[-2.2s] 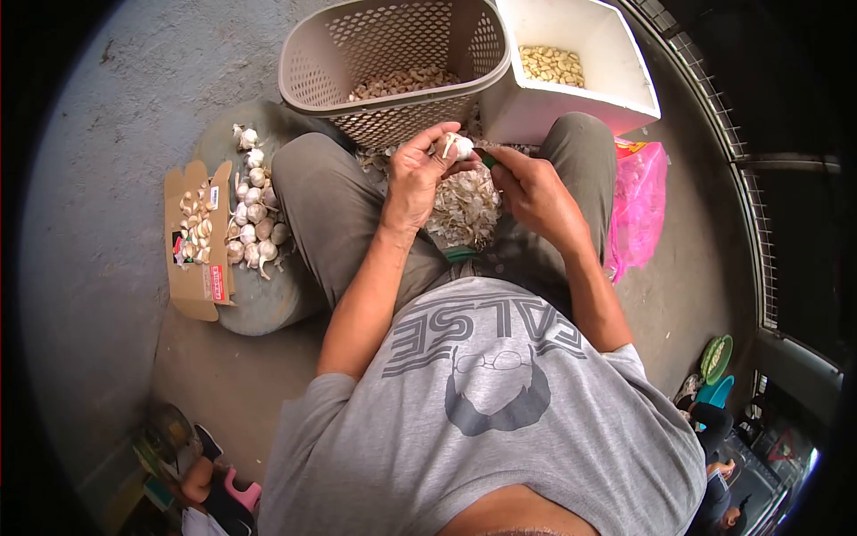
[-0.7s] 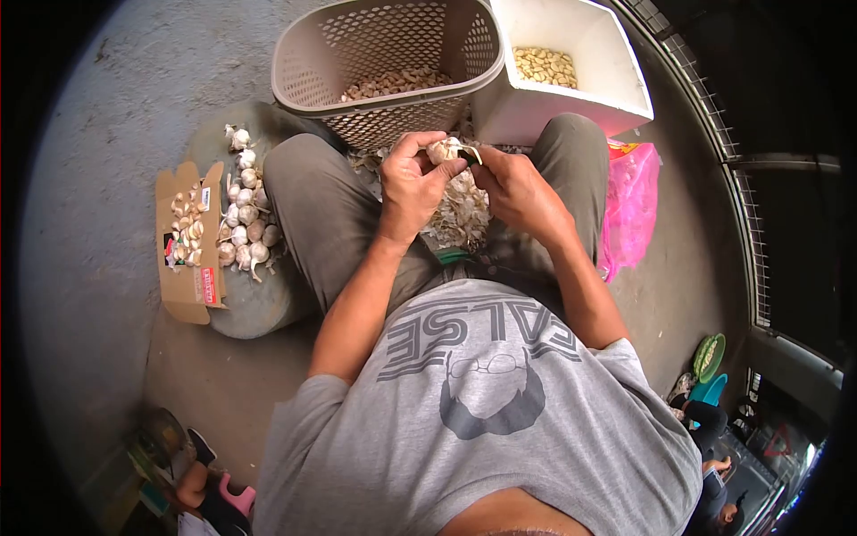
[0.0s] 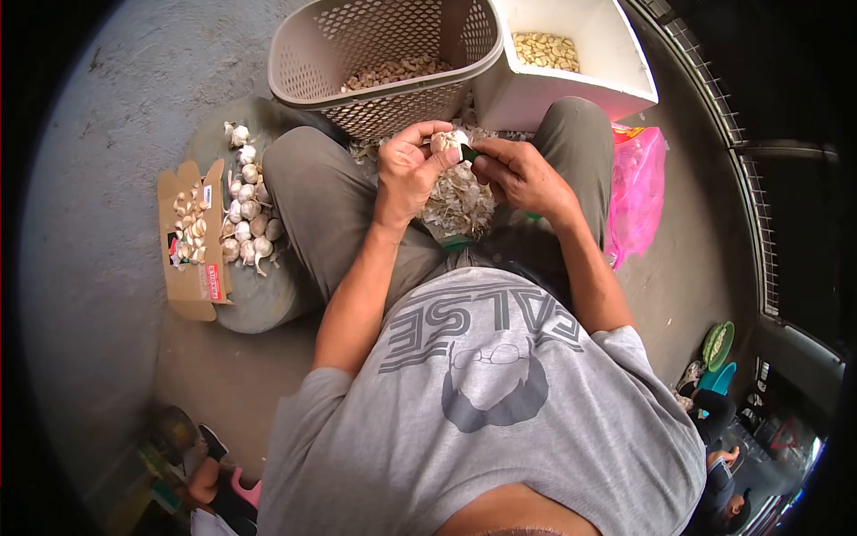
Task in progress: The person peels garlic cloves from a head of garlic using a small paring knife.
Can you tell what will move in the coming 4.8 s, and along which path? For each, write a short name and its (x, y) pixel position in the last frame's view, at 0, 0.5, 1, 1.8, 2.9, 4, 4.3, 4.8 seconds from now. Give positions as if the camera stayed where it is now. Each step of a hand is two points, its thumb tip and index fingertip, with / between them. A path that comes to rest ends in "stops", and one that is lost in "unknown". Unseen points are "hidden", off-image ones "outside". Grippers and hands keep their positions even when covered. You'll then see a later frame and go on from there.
green-handled knife: (471, 154) (504, 148) (489, 141) (459, 143) stops
left hand: (460, 150)/(454, 125) (457, 143)/(457, 124) (462, 138)/(468, 122) (427, 121)/(442, 155) (429, 125)/(442, 112) (428, 126)/(437, 108) (424, 126)/(437, 112) (429, 126)/(439, 120)
right hand: (477, 163)/(479, 167) (507, 158)/(510, 158) (473, 149)/(480, 143) (439, 156)/(464, 149) (466, 160)/(471, 160) (468, 160)/(475, 159) (471, 165)/(473, 161) (457, 156)/(470, 160)

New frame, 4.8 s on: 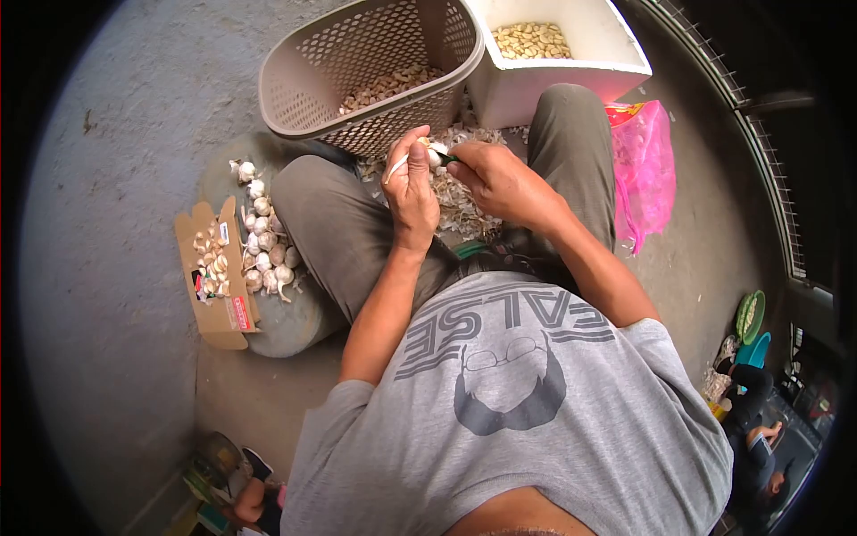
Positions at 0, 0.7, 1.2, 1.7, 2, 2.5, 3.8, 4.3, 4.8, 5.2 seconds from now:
green-handled knife: (451, 159) (473, 142) (491, 151) (491, 160) (485, 159) (481, 162) (489, 149) (473, 137) (485, 152) (480, 158)
head of garlic with stem: (433, 153) (445, 157) (439, 158) (426, 166) (429, 165) (421, 165) (423, 174) (414, 165) stops
garlic clove: hidden hidden (458, 143) (455, 147) (448, 143) (446, 143) (460, 166) (452, 155) (445, 146) (444, 148)
left hand: (416, 141)/(427, 132) (425, 140)/(449, 135) (456, 147)/(455, 143) (445, 150)/(452, 153) (450, 146)/(458, 150) (438, 143)/(449, 146) (442, 151)/(450, 159) (445, 144)/(435, 135) (446, 146)/(445, 140) (438, 151)/(438, 156)
right hand: (449, 167)/(463, 167) (444, 158)/(455, 153) (461, 148)/(463, 141) (461, 144)/(461, 143) (455, 143)/(456, 143) (451, 140)/(449, 143) (459, 146)/(464, 152) (447, 99)/(435, 114) (457, 134)/(449, 130) (450, 148)/(443, 144)

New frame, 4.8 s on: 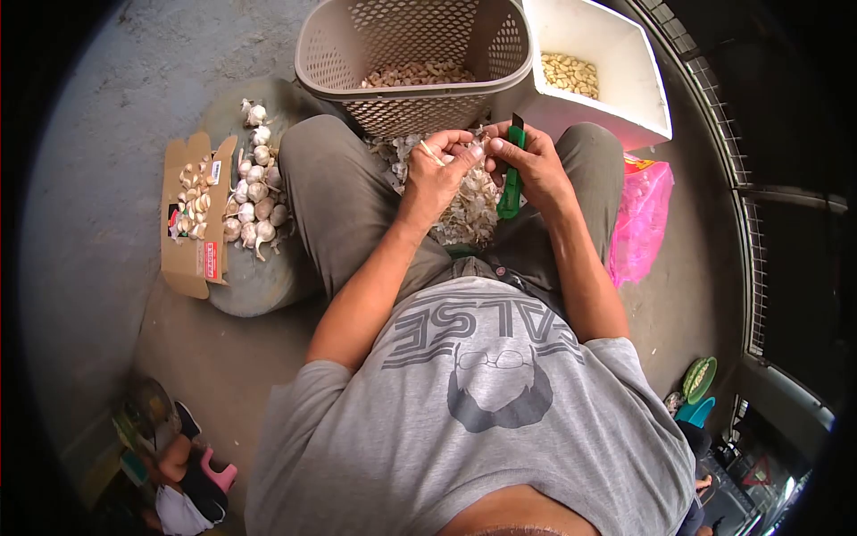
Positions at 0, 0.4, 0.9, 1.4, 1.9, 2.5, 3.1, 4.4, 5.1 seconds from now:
green-handled knife: (513, 166) (506, 170) (508, 170) (510, 171) (500, 160) (510, 152) (500, 157) (503, 148) (516, 152)
left hand: (478, 149)/(476, 143) (468, 151)/(465, 156) (474, 154)/(472, 153) (475, 155)/(475, 154) (472, 155)/(467, 160) (476, 163)/(470, 164) (477, 160)/(469, 164) (457, 137)/(467, 148) (471, 145)/(476, 157)
right hand: (494, 141)/(485, 134) (482, 151)/(474, 145) (487, 141)/(482, 140) (488, 140)/(482, 140) (486, 160)/(485, 145) (497, 156)/(504, 146) (490, 159)/(495, 153) (486, 151)/(494, 144) (488, 147)/(484, 149)

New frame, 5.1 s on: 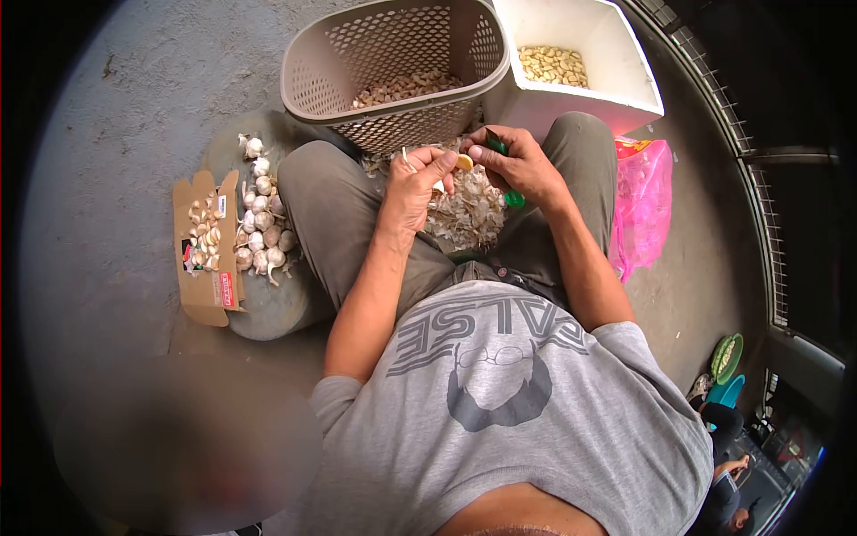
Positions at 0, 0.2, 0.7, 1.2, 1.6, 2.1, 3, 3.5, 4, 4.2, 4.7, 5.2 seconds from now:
green-handled knife: (498, 153) (497, 158) (492, 156) (485, 154) (485, 157) (494, 153) (488, 158) (514, 160) (495, 160) (494, 174) (487, 180) (492, 162)
garlic clove: (463, 161) (463, 169) (449, 156) (455, 153) (458, 158) (461, 152) (460, 160) (485, 130) (460, 158) (461, 158) (458, 158) (458, 151)
left hand: (452, 153)/(460, 164) (456, 158)/(459, 169) (436, 145)/(444, 156) (448, 147)/(452, 163) (454, 157)/(458, 166) (455, 158)/(456, 156) (450, 162)/(448, 162) (459, 174)/(452, 177) (450, 163)/(449, 164) (451, 168)/(452, 174) (446, 161)/(449, 172) (455, 161)/(461, 158)
right hand: (469, 151)/(467, 154) (470, 155)/(472, 161) (460, 158)/(465, 135) (461, 162)/(458, 144) (464, 163)/(464, 151) (464, 157)/(465, 149) (464, 168)/(463, 161) (490, 132)/(487, 127) (463, 159)/(464, 153) (465, 157)/(464, 154) (463, 155)/(460, 152) (464, 150)/(460, 144)

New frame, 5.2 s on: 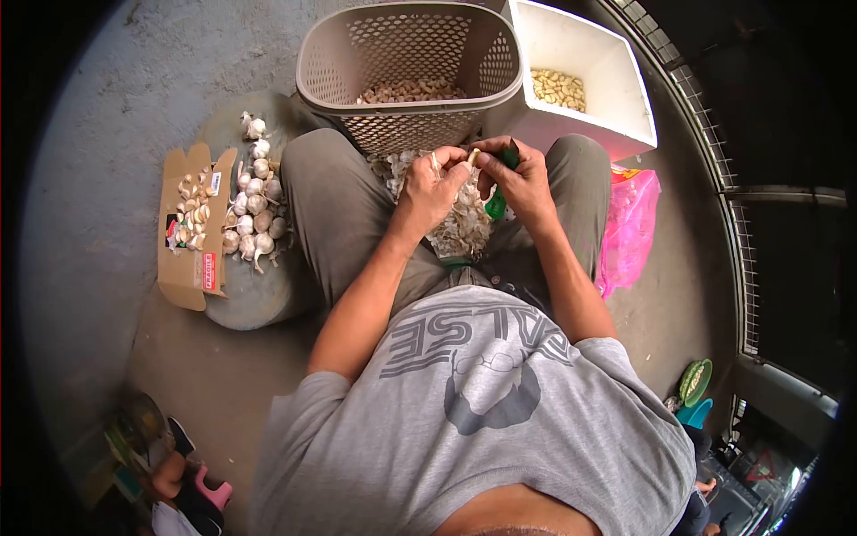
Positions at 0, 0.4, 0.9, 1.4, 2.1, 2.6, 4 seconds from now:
head of garlic with stem: (439, 172) (440, 174) (441, 175) (441, 173) (440, 177) (441, 190) (447, 191)
right hand: (479, 156)/(475, 150) (481, 154)/(471, 152) (483, 162)/(472, 157) (481, 162)/(476, 165) stops

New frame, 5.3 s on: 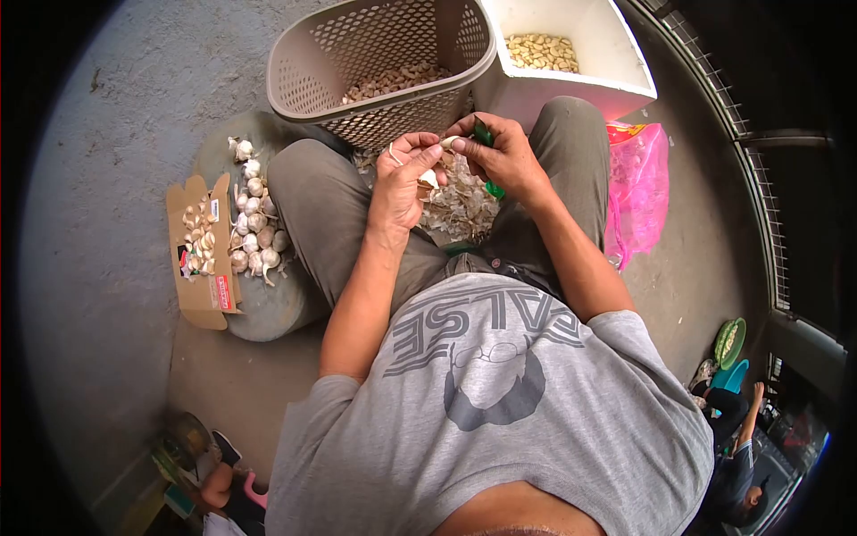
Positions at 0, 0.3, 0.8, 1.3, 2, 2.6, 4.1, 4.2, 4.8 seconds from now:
green-handled knife: (485, 145) (472, 148) (499, 155) (522, 148) (482, 166) (515, 167) (465, 31) (466, 32) (452, 34)
head of garlic with stem: (426, 180) (421, 178) (420, 169) (424, 177) (459, 183) (478, 152) (419, 17) (418, 8) outside
left hand: (437, 148)/(434, 139) (432, 152)/(426, 135) (452, 166)/(451, 164) (406, 132)/(432, 140) (466, 172)/(467, 157) (494, 167)/(485, 147) (429, 21)/(423, 2) (428, 15)/outside outside
right hand: (452, 141)/(450, 139) (444, 152)/(444, 146) (464, 148)/(460, 148) (485, 123)/(477, 107) (458, 179)/(456, 168) (483, 157)/(483, 148) (418, 7)/(421, 17) outside/(420, 13) outside

